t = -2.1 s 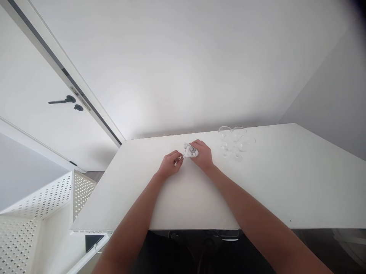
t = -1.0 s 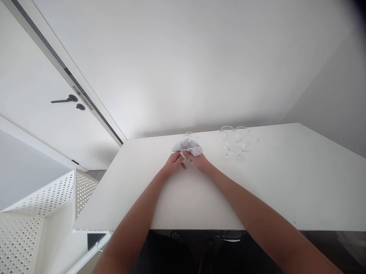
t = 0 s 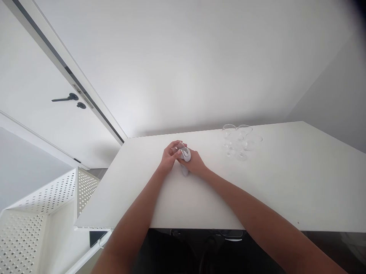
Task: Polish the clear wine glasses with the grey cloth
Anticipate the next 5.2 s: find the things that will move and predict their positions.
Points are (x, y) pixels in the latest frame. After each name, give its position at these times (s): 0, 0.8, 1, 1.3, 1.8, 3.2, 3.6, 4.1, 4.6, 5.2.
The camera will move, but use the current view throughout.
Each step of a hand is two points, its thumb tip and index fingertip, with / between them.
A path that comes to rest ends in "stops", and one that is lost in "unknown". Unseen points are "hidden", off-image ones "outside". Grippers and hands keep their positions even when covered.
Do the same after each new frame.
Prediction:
grey cloth: (185, 159) (184, 160) (183, 156) (194, 147) (197, 145) (198, 144) (192, 148) (190, 162) (193, 151) (184, 168)
clear wine glass: (180, 150) (176, 149) (173, 147) (166, 146) (179, 147) (179, 147) (180, 150) (178, 154) (178, 154) (176, 156)
left hand: (181, 151)/(182, 143) (173, 147)/(178, 143) (171, 144)/(174, 140) (163, 141)/(165, 139) (181, 150)/(176, 143) (182, 151)/(177, 144) (183, 151)/(180, 147) (176, 148)/(177, 148) stops
right hand: (177, 159)/(178, 154) (179, 157)/(177, 155) (181, 150)/(180, 151) (193, 146)/(192, 144) (195, 145)/(194, 143) (199, 145)/(196, 143) (189, 155)/(185, 144) (186, 150)/(183, 157) (200, 140)/(194, 142) (184, 156)/(181, 162)

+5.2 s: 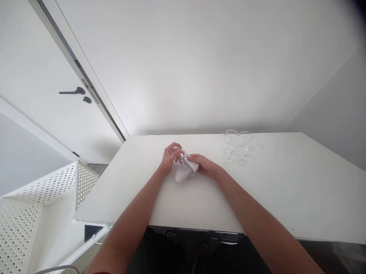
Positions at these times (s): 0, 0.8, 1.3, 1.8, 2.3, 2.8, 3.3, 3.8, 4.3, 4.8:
grey cloth: (186, 168) (196, 154) (198, 161) (200, 166) (201, 171) (204, 170) (184, 168) (184, 168) (178, 175) (179, 174)
clear wine glass: (180, 155) (179, 150) (180, 151) (196, 148) (218, 145) stops
left hand: (182, 150)/(181, 150) (181, 147)/(178, 146) (183, 150)/(176, 144) (186, 151)/(180, 144) (185, 148)/(182, 152) (181, 146)/(176, 159) (185, 149)/(190, 155) (187, 160)/(186, 159) (184, 169)/(184, 170) unknown
right hand: (187, 157)/(184, 162) (202, 144)/(200, 154) (192, 165)/(183, 159) (196, 169)/(193, 161) (205, 164)/(211, 154) (209, 163)/(214, 155) (188, 152)/(187, 159) (191, 152)/(190, 157) (211, 143)/(209, 143) (230, 133)/(235, 130)

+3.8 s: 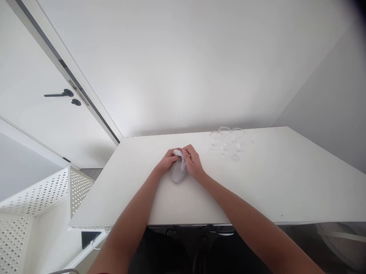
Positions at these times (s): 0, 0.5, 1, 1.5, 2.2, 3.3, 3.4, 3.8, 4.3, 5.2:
grey cloth: (180, 167) (174, 174) (176, 173) (177, 173) (176, 173) (174, 179) (174, 179) (171, 183) (172, 184) (175, 182)
clear wine glass: (214, 142) (214, 142) (214, 142) (214, 142) (214, 142) (206, 144) (204, 144) (185, 144) (156, 147) (129, 154)
bunch of clear wine glasses: (230, 142) (230, 142) (230, 142) (230, 142) (230, 142) (219, 144) (216, 144) (195, 144) (165, 146) (140, 152)
left hand: (182, 159)/(182, 158) (179, 168)/(179, 169) unknown
right hand: (186, 151)/(185, 156) (204, 141)/(202, 141) (222, 131)/(226, 127) (221, 135)/(221, 130) (223, 141)/(216, 133) (215, 147)/(212, 144) (213, 147)/(210, 144) (194, 147)/(190, 143) (163, 149)/(159, 147) (139, 148)/(129, 142)

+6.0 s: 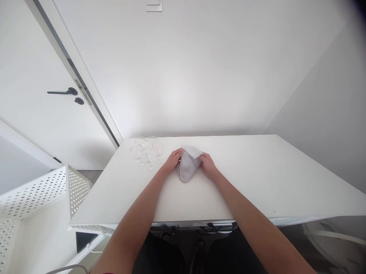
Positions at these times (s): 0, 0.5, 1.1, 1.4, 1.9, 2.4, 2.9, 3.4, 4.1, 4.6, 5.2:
grey cloth: (189, 163) (201, 151) (197, 154) (195, 155) (195, 156) (204, 145) (203, 149) (203, 149) (200, 148) (200, 152) (202, 149)
clear wine glass: (158, 151) (158, 151) (158, 151) (158, 151) (161, 152) (187, 147) (194, 146) stops
left hand: (184, 149)/(187, 155) (184, 159)/(181, 165) (169, 163)/(162, 161) (167, 162)/(157, 158) (168, 153)/(159, 150) (193, 148)/(186, 139) (197, 155)/(197, 143) (199, 153)/(194, 142) (182, 143)/(180, 150) (182, 146)/(181, 150) (184, 145)/(183, 149)
right hand: (196, 153)/(193, 152) (209, 147)/(207, 144) (205, 149)/(203, 146) (203, 149)/(200, 147) (203, 148)/(199, 147) (206, 147)/(202, 144) (202, 149)/(204, 142) (203, 147)/(205, 140) (198, 155)/(196, 141) (201, 154)/(198, 140) (202, 151)/(201, 137)

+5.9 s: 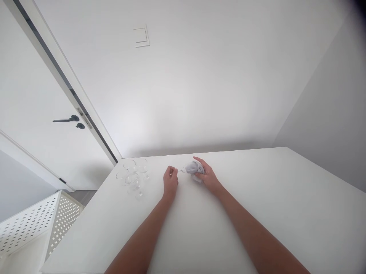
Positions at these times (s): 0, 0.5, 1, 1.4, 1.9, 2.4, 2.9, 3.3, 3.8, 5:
grey cloth: (196, 170) (199, 167) (202, 163) (211, 160) (200, 169) (199, 173) (199, 176) (201, 178) (195, 190) (192, 194)
clear wine glass: (188, 169) (191, 168) (193, 168) (194, 166) (194, 168) (195, 173) (194, 172) (195, 180) (191, 185) (190, 188)
left hand: (176, 169)/(174, 176) (181, 170)/(177, 176) (184, 173)/(184, 179) (187, 174)/(189, 178) (188, 175)/(190, 181) (189, 178)/(191, 185) (187, 178)/(188, 185) (187, 182)/(189, 189) (185, 190)/(186, 193) (183, 193)/(185, 196)
right hand: (195, 173)/(194, 159) (199, 172)/(198, 157) (203, 171)/(203, 155) (210, 164)/(212, 155) (205, 164)/(198, 163) (206, 162)/(200, 169) (207, 166)/(203, 174) (205, 172)/(201, 178) (202, 177)/(197, 183) (200, 178)/(186, 180)

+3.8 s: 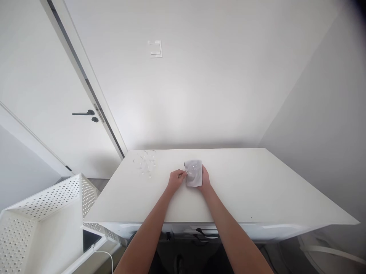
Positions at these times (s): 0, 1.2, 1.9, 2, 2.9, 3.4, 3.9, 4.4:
grey cloth: (194, 174) (192, 175) (191, 174) (193, 174) (186, 168) stops
clear wine glass: (191, 170) (191, 172) (187, 174) (187, 174) (181, 162) (183, 162) (179, 162) (179, 161)
left hand: (187, 174)/(187, 177) (186, 175)/(187, 178) (182, 175)/(183, 173) (183, 175)/(183, 173) (184, 168)/(182, 170) (185, 163)/(178, 169) (181, 161)/(184, 159) (179, 159)/(183, 158)
right hand: (200, 165)/(196, 169) (198, 165)/(188, 166) (193, 169)/(195, 167) (194, 168)/(195, 166) (183, 167)/(185, 167) (185, 163)/(183, 163) (186, 164)/(185, 171) (186, 164)/(185, 164)

